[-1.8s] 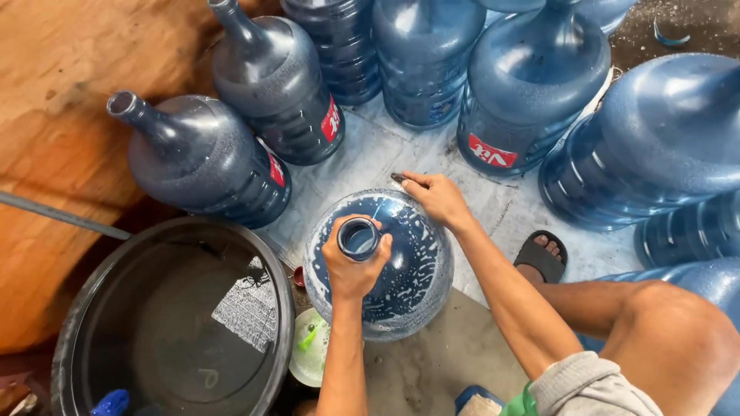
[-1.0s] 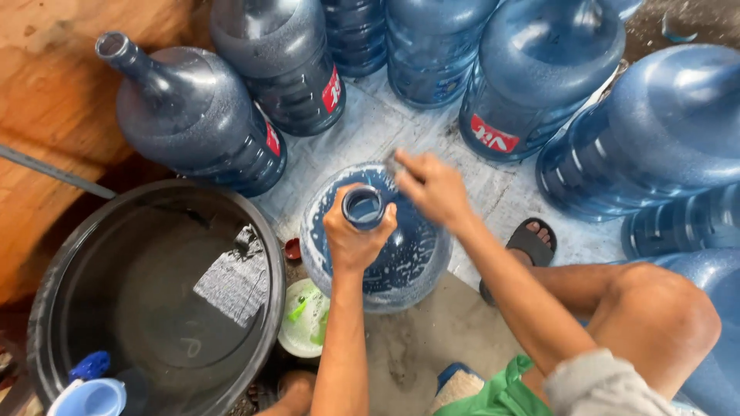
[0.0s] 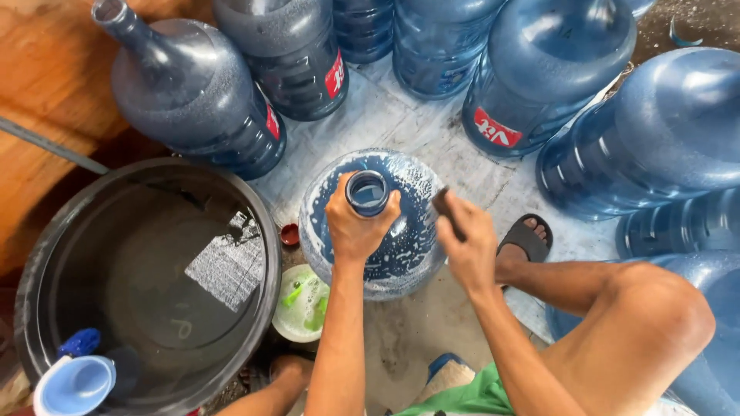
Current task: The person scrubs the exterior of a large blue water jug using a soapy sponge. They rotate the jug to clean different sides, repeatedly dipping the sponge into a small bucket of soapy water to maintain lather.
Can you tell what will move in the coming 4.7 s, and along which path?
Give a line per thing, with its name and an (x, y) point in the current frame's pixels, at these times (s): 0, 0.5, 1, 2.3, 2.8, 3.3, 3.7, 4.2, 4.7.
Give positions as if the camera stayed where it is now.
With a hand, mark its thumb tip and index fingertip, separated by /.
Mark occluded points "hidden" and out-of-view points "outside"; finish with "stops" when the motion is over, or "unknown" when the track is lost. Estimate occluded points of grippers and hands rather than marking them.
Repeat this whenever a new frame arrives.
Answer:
large blue water jug: (375, 225) (377, 225) (379, 225) (407, 245) (386, 237) (395, 243) (382, 231) (388, 233) (396, 235)
dark scrub brush with white bristles: (450, 214) (451, 229) (462, 234) (449, 191) (436, 256) (412, 170) (420, 249) (448, 208) (442, 195)
left hand: (395, 194)/(370, 182) (398, 193)/(368, 181) (395, 195)/(367, 185) (372, 206)/(361, 194) (335, 186)/(323, 180) (348, 193)/(336, 187) (313, 178)/(304, 179) (341, 192)/(328, 181) (299, 190)/(291, 190)
right hand: (440, 221)/(447, 195) (441, 236)/(454, 209) (468, 228)/(474, 215) (460, 194)/(448, 178) (443, 264)/(452, 236) (410, 170)/(403, 163) (409, 260)/(434, 228) (450, 209)/(456, 190) (438, 198)/(449, 177)

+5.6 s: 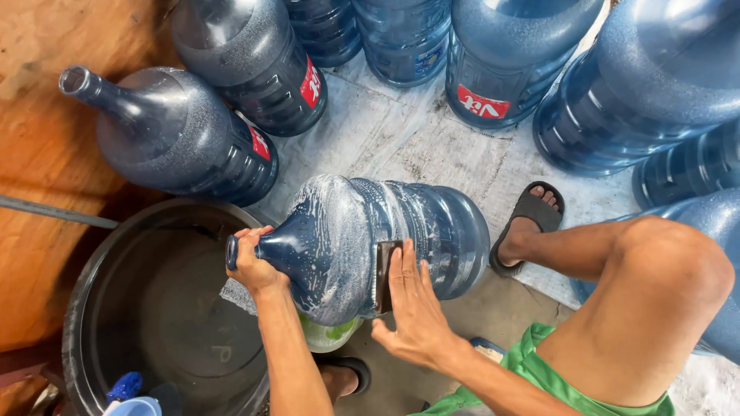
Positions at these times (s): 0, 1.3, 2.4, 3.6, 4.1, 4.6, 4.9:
large blue water jug: (372, 246) (378, 257) (363, 253) (354, 246) (352, 246) (359, 248) (369, 258)
dark scrub brush with white bristles: (388, 275) (449, 247) (434, 246) (435, 245) (421, 259) (421, 208) (446, 215)
left hand: (257, 234)/(252, 233) (276, 235)/(272, 228) (253, 237)/(248, 237) (248, 245)/(241, 251) (248, 248)/(242, 253) (252, 249)/(243, 253) (266, 256)/(251, 253)
right hand: (375, 324)/(392, 248) (427, 269)/(449, 223) (417, 267)/(443, 220) (415, 259)/(444, 218) (399, 279)/(435, 232) (407, 215)/(417, 181) (427, 219)/(444, 185)

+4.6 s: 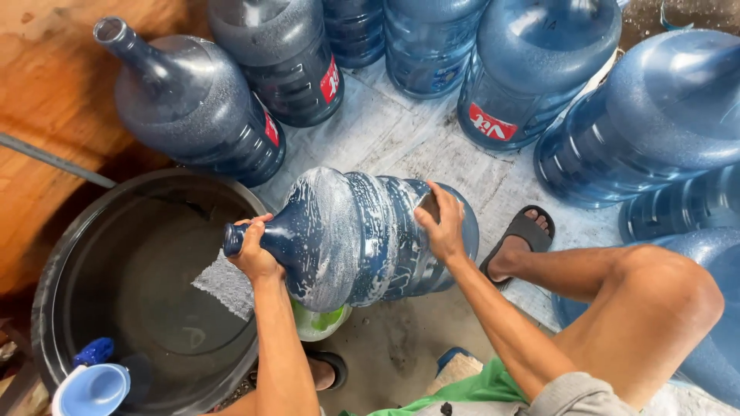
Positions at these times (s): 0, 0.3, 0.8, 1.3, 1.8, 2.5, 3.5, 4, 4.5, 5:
large blue water jug: (364, 237) (375, 247) (371, 245) (372, 247) (374, 246) (375, 238) (381, 238) (386, 238) (382, 237) (363, 225)
dark scrub brush with white bristles: (429, 208) (450, 218) (444, 237) (445, 225) (445, 212) (444, 221) (428, 197) (462, 259) (443, 209) (415, 282)
left hand: (261, 222)/(251, 225) (275, 230)/(261, 225) (300, 244)/(289, 230) (291, 247)/(290, 232) (286, 240)/(285, 224) (308, 202)/(289, 196) (319, 199)/(304, 189) (341, 195)/(326, 183) (325, 189)/(310, 179) (270, 178)/(258, 179)
right hand: (415, 212)/(428, 182) (434, 219)/(452, 190) (431, 245)/(445, 207) (429, 235)/(441, 198) (433, 209)/(442, 193) (434, 221)/(440, 197) (423, 186)/(421, 188) (452, 252)/(465, 235) (433, 202)/(438, 193) (397, 292)/(431, 256)

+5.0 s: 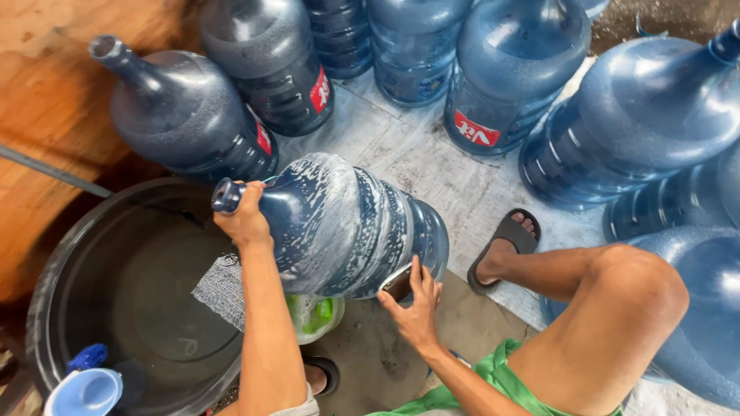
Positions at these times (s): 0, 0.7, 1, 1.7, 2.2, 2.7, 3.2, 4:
large blue water jug: (347, 228) (337, 217) (333, 211) (356, 215) (353, 213) (359, 223) (379, 245) (379, 247)
dark scrub brush with white bristles: (399, 282) (402, 250) (386, 261) (430, 245) (429, 219) (441, 224) (376, 168) (381, 161)
left hand: (257, 183)/(245, 184) (264, 196)/(239, 208) (266, 199)/(243, 212) (333, 181)/(316, 180) (281, 166)/(264, 178) (292, 196)/(284, 192) (343, 136)/(317, 138) (377, 189)/(369, 147)
right hand: (381, 292)/(415, 257) (383, 256)/(422, 229) (371, 261)/(403, 240) (437, 236)/(444, 227) (429, 210)/(437, 195) (445, 215)/(445, 201) (363, 190)/(377, 129) (377, 205)/(413, 143)

